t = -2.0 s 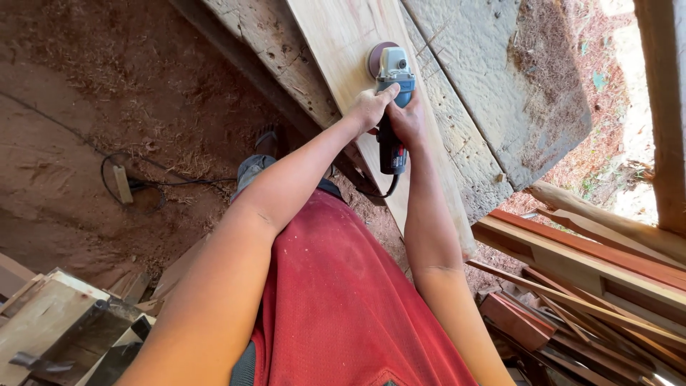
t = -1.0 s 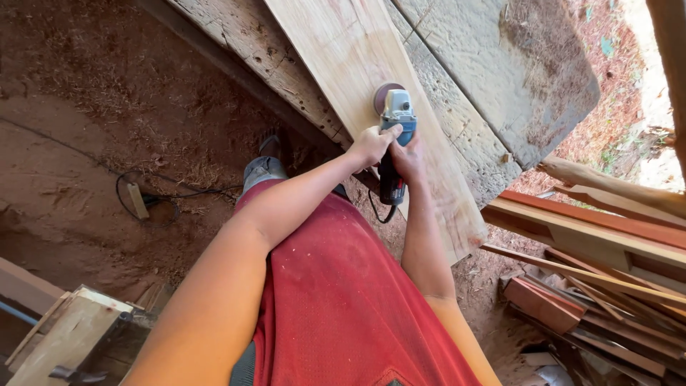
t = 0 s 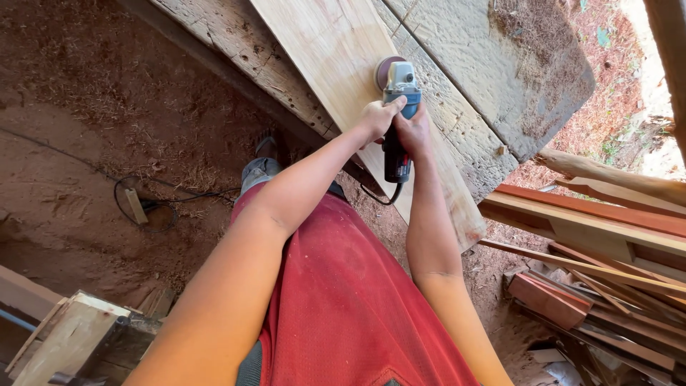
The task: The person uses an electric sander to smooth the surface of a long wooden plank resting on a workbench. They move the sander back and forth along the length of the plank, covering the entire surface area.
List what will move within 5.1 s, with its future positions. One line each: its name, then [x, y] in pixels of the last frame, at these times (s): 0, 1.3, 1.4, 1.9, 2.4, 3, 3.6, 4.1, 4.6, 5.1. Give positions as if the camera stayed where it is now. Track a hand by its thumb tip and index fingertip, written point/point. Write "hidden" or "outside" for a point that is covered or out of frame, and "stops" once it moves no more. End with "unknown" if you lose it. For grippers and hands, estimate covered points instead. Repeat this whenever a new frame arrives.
blue electric disc sander: [400, 113] [381, 137] [393, 139] [368, 121] [338, 92] [327, 33] [356, 30] [373, 65] [338, 68] [312, 70]
left hand: [409, 99]/[398, 115] [393, 125]/[382, 135] [405, 125]/[394, 134] [370, 105]/[371, 120] [335, 73]/[338, 89] [327, 10]/[331, 42] [362, 10]/[353, 39] [387, 52]/[374, 74] [339, 48]/[335, 75] [309, 56]/[312, 80]
right hand: [385, 103]/[398, 106] [377, 126]/[383, 124] [385, 129]/[390, 127] [346, 99]/[358, 98] [316, 86]/[337, 88] [308, 14]/[328, 25] [341, 9]/[357, 23] [358, 38]/[368, 51] [329, 57]/[344, 65] [296, 63]/[318, 59]

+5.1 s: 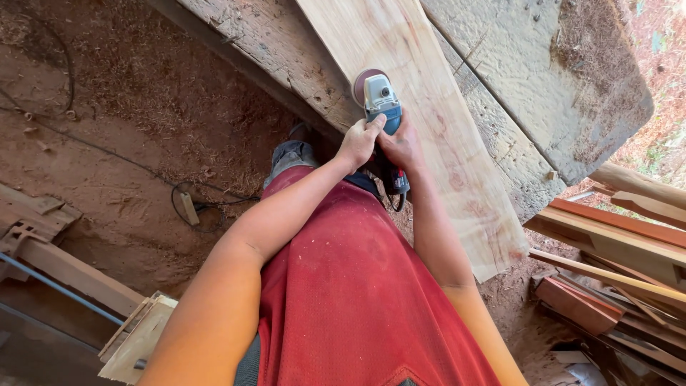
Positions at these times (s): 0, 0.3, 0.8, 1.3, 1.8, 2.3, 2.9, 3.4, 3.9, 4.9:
blue electric disc sander: [384, 123] [403, 146] [441, 146] [405, 154] [465, 206] [466, 227] [413, 162] [384, 161] [346, 132] [310, 96]
long pale wooden plank: [391, 70] [391, 70] [391, 70] [391, 70] [402, 82] [384, 87] [343, 86] stops
left hand: [384, 114]/[380, 129] [406, 139]/[397, 150] [453, 139]/[437, 148] [411, 148]/[400, 155] [422, 23]/outside [389, 41]/outside [231, 123]/[217, 109] [211, 237]/[210, 242] [223, 243]/[218, 238] [115, 251]/[111, 251]
right hand: [372, 120]/[388, 112] [396, 140]/[407, 137] [434, 138]/[440, 140] [396, 149]/[407, 146] [469, 194]/[476, 194] [471, 217]/[476, 221] [391, 160]/[418, 154] [361, 154]/[392, 141] [321, 135]/[349, 115] [275, 91]/[311, 75]

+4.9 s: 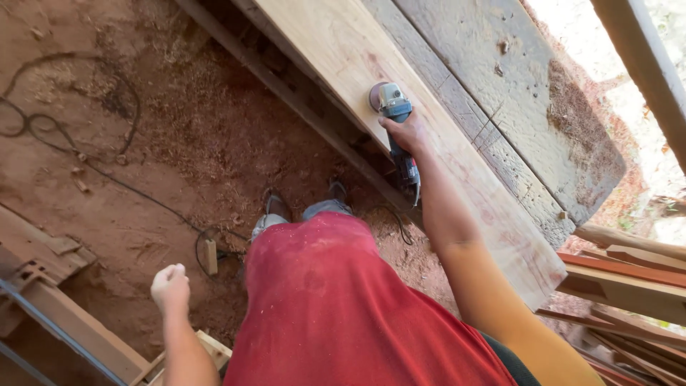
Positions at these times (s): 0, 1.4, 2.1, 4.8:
blue electric disc sander: [397, 125] [440, 127] [413, 149] [406, 147]
left hand: [183, 266]/[176, 267] [221, 249]/[218, 251] [222, 244]/[219, 245] unknown
right hand: [373, 120]/[395, 113] [428, 121]/[445, 115] [402, 147]/[413, 132] [391, 142]/[406, 139]

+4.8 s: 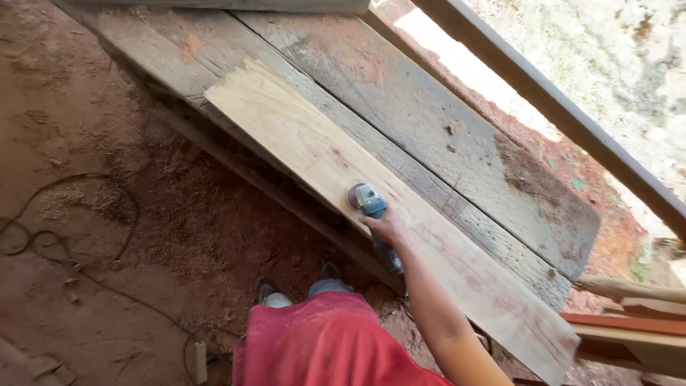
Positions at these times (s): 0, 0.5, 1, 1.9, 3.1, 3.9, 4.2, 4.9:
blue electric disc sander: [377, 220] [387, 214] [417, 219] [381, 232] [375, 194] [385, 222] [380, 229] [421, 224]
right hand: [361, 218]/[377, 213] [366, 214]/[384, 207] [398, 214]/[413, 212] [364, 229]/[381, 218] [360, 189]/[374, 182] [370, 216]/[384, 207] [365, 228]/[380, 219] [408, 216]/[424, 212]

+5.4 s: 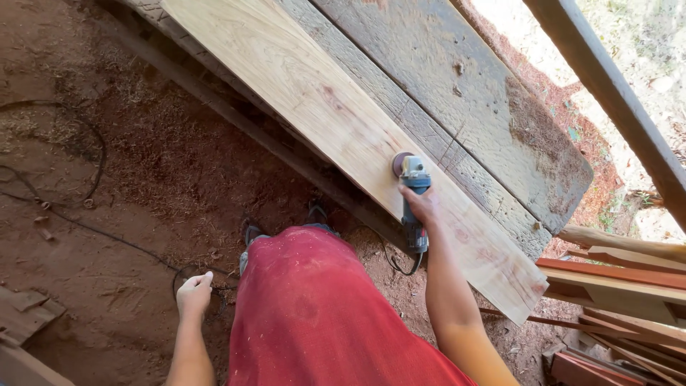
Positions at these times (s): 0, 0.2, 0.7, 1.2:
blue electric disc sander: [414, 197] [399, 203] [380, 203] [365, 170]
right hand: [398, 188]/[414, 184] [381, 195]/[398, 192] [362, 198]/[384, 189] [342, 169]/[365, 157]

